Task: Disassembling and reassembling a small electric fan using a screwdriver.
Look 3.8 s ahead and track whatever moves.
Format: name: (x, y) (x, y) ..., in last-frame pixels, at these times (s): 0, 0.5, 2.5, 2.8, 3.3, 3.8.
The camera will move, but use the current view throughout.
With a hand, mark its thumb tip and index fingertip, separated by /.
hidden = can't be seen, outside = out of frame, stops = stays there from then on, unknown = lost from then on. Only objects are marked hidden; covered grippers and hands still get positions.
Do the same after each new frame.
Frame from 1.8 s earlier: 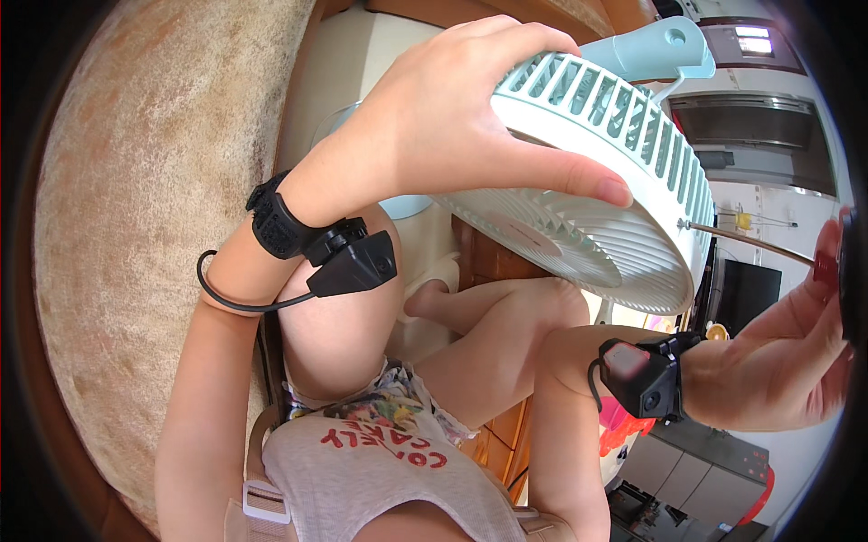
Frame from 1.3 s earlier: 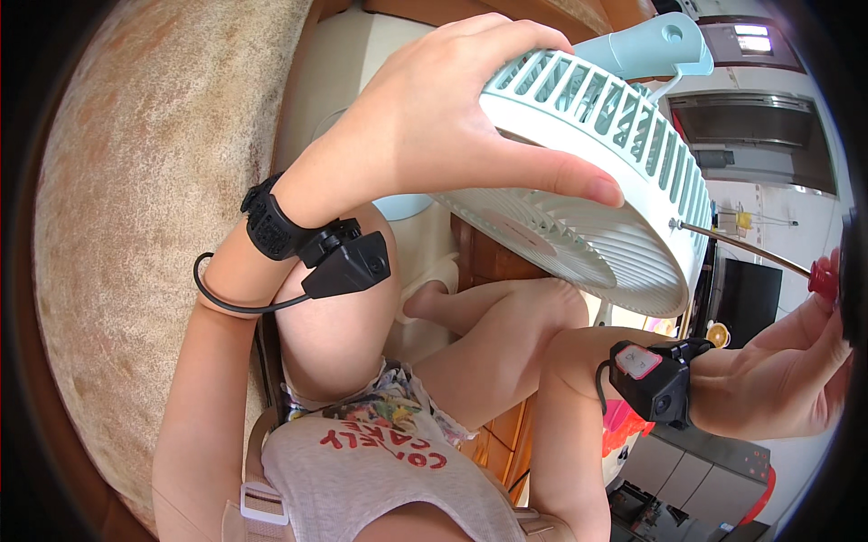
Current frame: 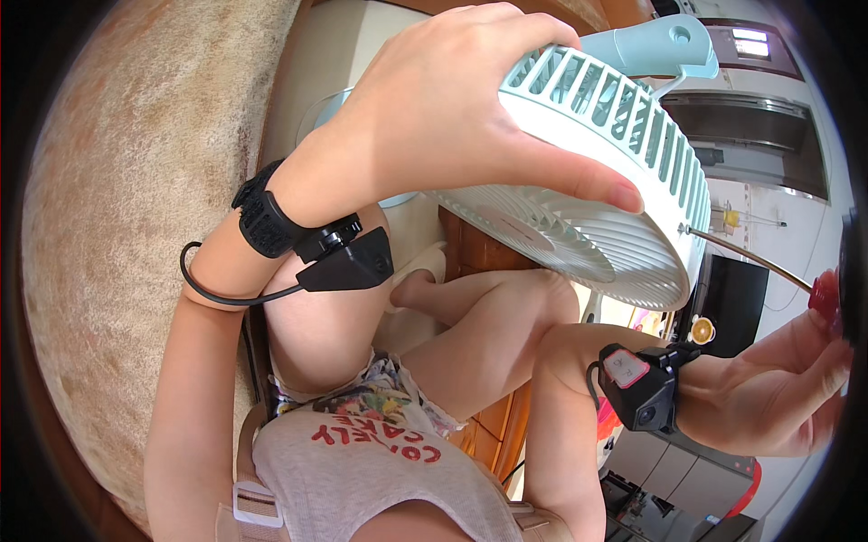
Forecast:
red-handled screwdriver: (803, 285) (802, 285) hidden (807, 222) (810, 238) (810, 232)
left hand: (631, 239)/(605, 52) (629, 242)/(604, 63) (640, 185)/(582, 55) (650, 199)/(587, 55) (672, 221)/(619, 65) (696, 252)/(641, 90)

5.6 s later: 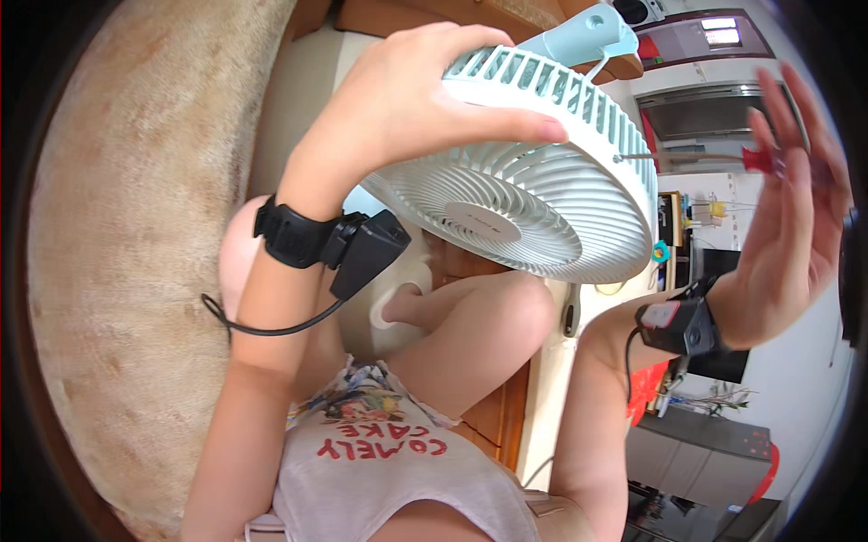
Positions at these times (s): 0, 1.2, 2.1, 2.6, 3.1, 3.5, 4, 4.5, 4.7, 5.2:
red-handled screwdriver: (735, 159) (697, 131) (754, 100) (714, 107) (708, 102) (656, 86) (677, 71) stops
left hand: (518, 124)/(502, 54) (541, 178)/(560, 67) (663, 122)/(667, 50) (689, 37)/(705, 3) (557, 129)/(566, 52) (523, 105)/(533, 1) (548, 135)/(523, 28) stops
right hand: (818, 159)/(800, 98) (828, 169)/(768, 118) unknown

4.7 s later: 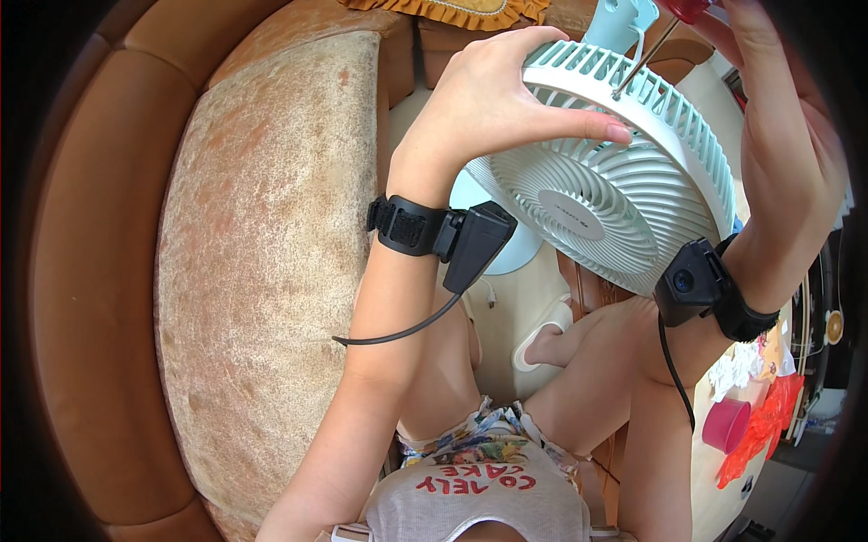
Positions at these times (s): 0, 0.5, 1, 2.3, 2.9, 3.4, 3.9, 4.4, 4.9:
red-handled screwdriver: (670, 27) (670, 24) (665, 24) hidden (747, 75) (721, 97) (706, 76) (726, 97) (707, 66)
left hand: (618, 153)/(566, 58) (615, 153)/(564, 52) (612, 150)/(560, 46) (642, 175)/(559, 92) (626, 168)/(553, 104) (627, 175)/(547, 108) (630, 177)/(559, 103) (617, 173)/(559, 106) (615, 179)/(554, 108)

